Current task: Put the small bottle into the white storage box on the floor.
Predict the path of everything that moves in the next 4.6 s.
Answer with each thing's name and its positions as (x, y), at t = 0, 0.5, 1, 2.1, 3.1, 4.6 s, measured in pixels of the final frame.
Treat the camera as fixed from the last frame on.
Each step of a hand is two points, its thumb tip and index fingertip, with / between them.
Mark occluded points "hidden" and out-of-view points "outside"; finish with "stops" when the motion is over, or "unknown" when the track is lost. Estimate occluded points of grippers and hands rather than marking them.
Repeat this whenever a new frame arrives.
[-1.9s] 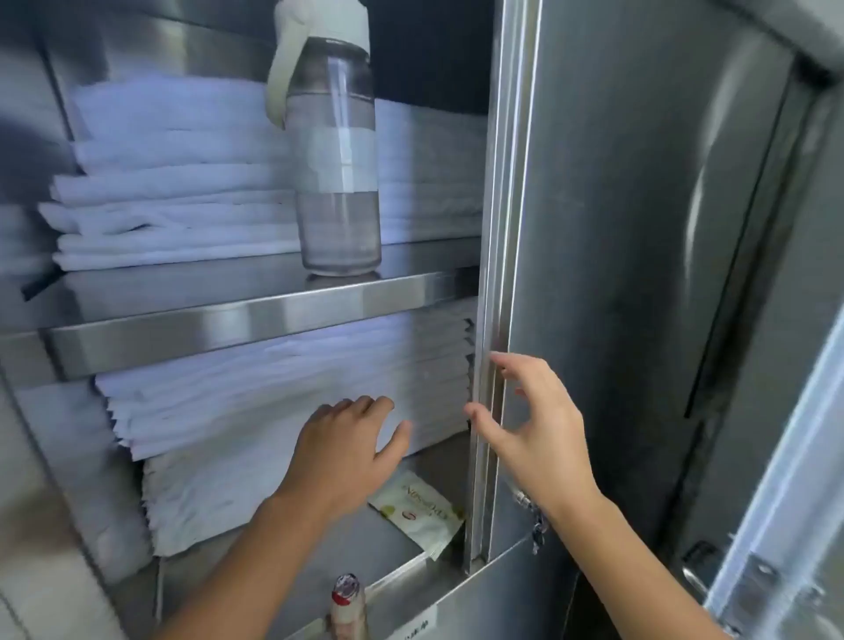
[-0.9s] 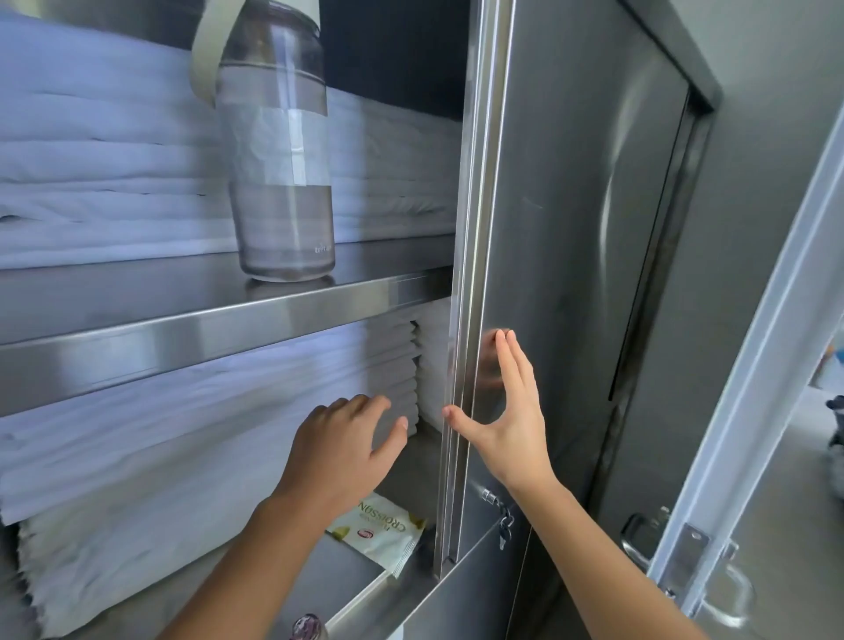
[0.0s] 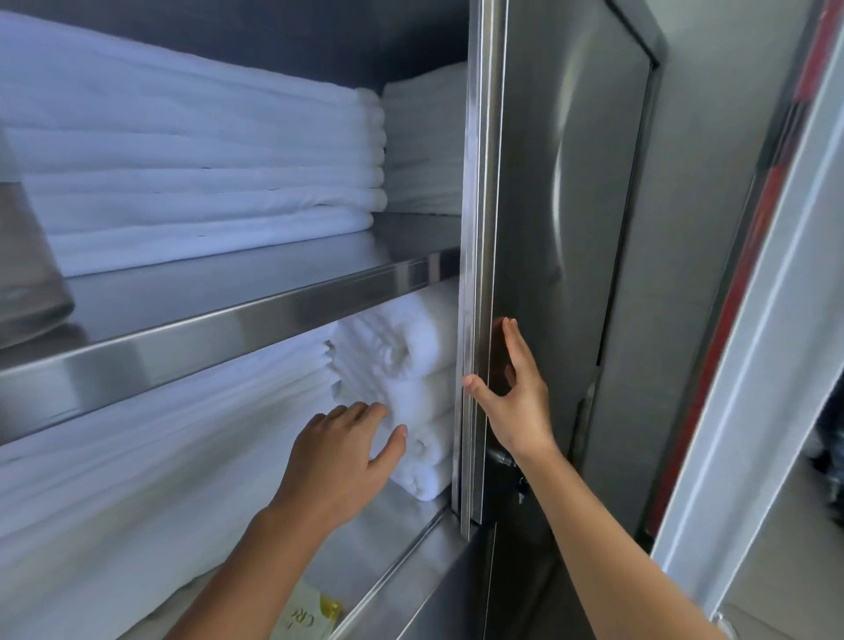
stainless steel sliding cabinet door: (557, 244) (574, 247) (512, 415) stops
small bottle with red foil cap: outside outside outside outside outside (281, 598)
left hand: (398, 429)/(383, 421) (399, 427)/(385, 418) (366, 452)/(347, 442) outside outside outside
right hand: (464, 378)/(505, 317) (472, 370)/(511, 317) (435, 419)/(451, 367) outside outside/(164, 559) outside/(275, 616)

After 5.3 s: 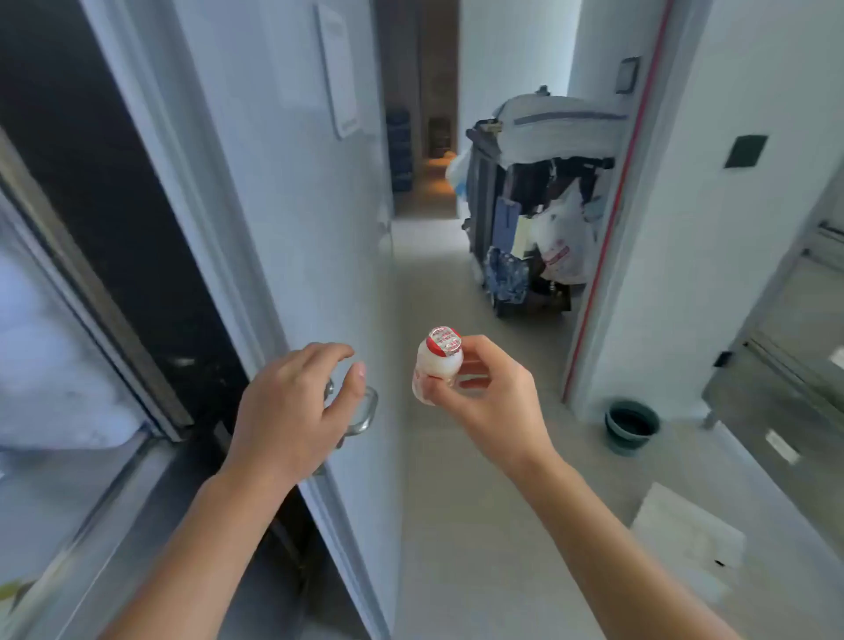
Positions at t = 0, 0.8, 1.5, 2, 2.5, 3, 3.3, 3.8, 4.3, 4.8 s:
small bottle with red foil cap: (438, 363) outside outside outside outside outside outside (819, 381) (726, 470) (730, 470)
left hand: (358, 364)/(351, 357) outside/(813, 326) outside outside (843, 249)/(826, 256) (824, 284)/(812, 293) (812, 308)/(799, 317) (772, 374)/(757, 381) (700, 470)/(693, 474) (702, 476)/(697, 474)
right hand: (423, 380)/(437, 359) outside outside outside outside outside (831, 323)/outside (793, 401)/(806, 399) (711, 482)/(721, 480) (719, 478)/(728, 476)

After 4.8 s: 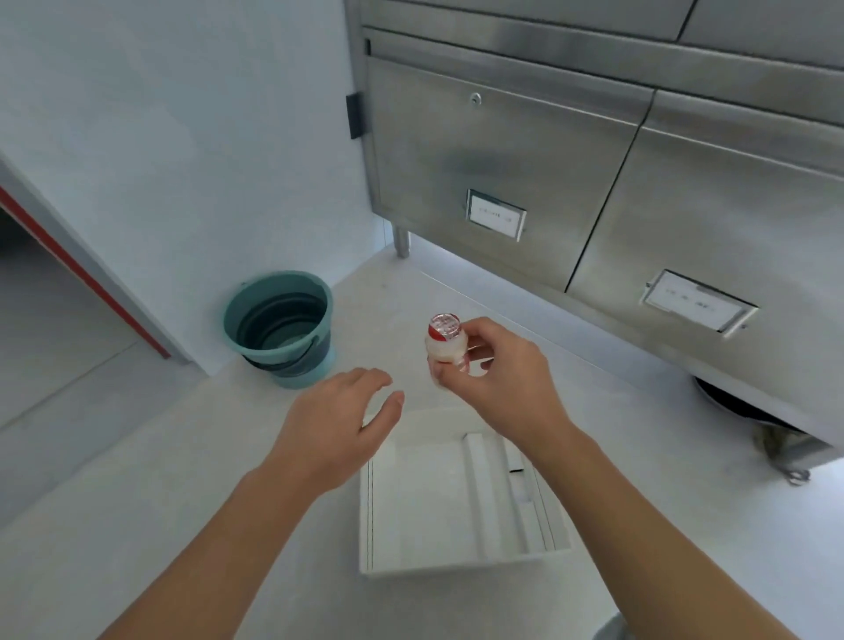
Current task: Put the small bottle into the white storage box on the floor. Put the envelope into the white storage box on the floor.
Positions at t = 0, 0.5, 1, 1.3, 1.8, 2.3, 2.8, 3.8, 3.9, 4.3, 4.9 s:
small bottle with red foil cap: (446, 343) (436, 352) (437, 424) (417, 466) (402, 449) (401, 450) (402, 437) (402, 437) (402, 437) (402, 437) hidden
left hand: (398, 392)/(391, 383) (400, 388)/(394, 383) (406, 435)/(398, 426) (406, 460)/(400, 449) (392, 466)/(389, 457) (383, 462)/(377, 453) (396, 396)/(385, 389) unknown
right hand: (434, 367)/(448, 344) (432, 377)/(443, 356) (437, 443)/(442, 421) (420, 484)/(419, 463) (402, 461)/(404, 446) (400, 466)/(407, 442) (430, 416)/(437, 382) unknown

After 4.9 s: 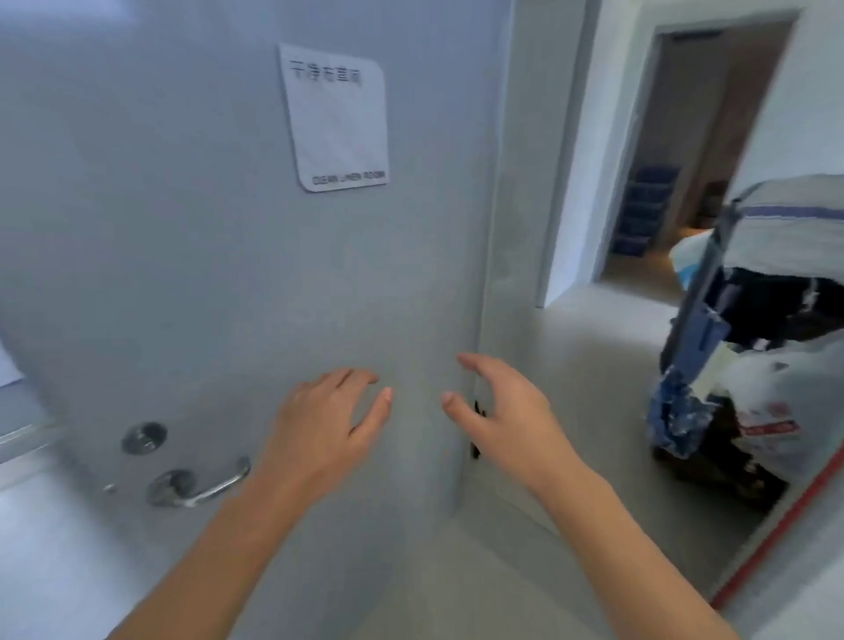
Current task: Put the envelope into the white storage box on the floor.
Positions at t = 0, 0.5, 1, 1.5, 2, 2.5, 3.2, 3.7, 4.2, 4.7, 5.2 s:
left hand: (388, 392)/(378, 391) outside unknown
right hand: (442, 393)/(460, 355) outside unknown

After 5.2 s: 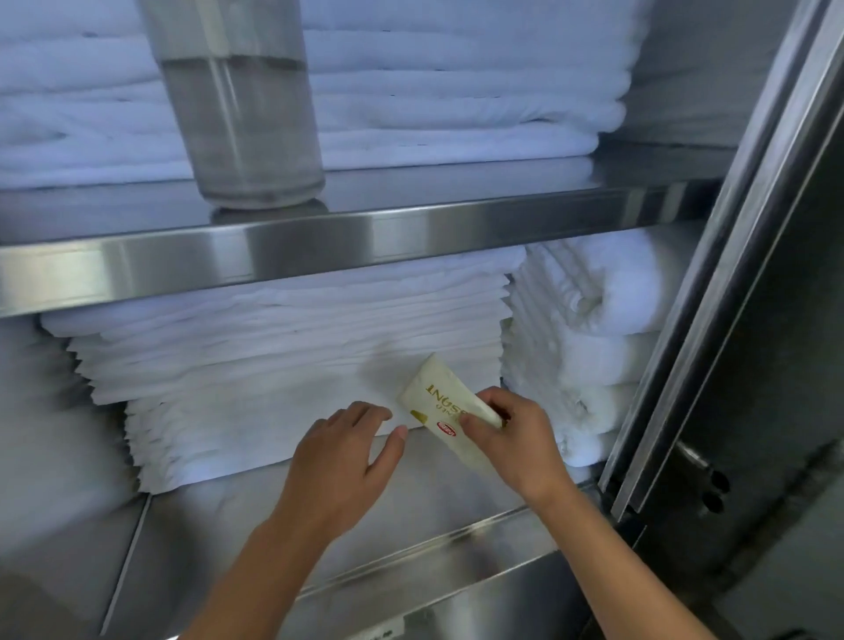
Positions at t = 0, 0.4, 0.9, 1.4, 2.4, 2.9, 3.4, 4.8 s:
pale green envelope packet: (451, 412) (479, 442) (576, 565) hidden hidden hidden hidden hidden
left hand: (401, 428)/(392, 418) (423, 451)/(418, 443) (503, 548)/(500, 531) unknown
right hand: (465, 421)/(465, 420) (493, 449)/(489, 439) (597, 588)/(595, 578) unknown

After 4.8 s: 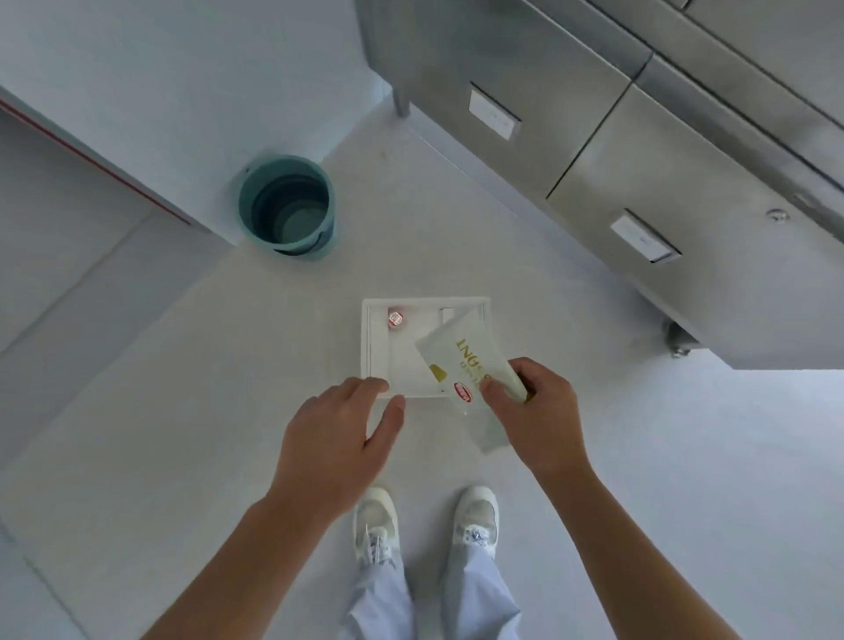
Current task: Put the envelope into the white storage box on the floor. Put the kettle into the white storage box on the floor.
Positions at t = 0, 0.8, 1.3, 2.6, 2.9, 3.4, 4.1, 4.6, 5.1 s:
pale green envelope packet: (472, 373) (459, 339) (447, 347) (424, 335) (425, 331) (432, 333) (432, 333) (432, 333) hidden
left hand: (397, 399)/(389, 395) (426, 344)/(428, 335) (425, 338)/(426, 330) (405, 333)/(406, 325) (403, 333)/(404, 326) (402, 322)/(401, 318) unknown
right hand: (486, 382)/(485, 381) (469, 338)/(471, 327) (468, 336)/(468, 325) (433, 358)/(433, 327) (438, 352)/(437, 320) (431, 328)/(437, 302) unknown

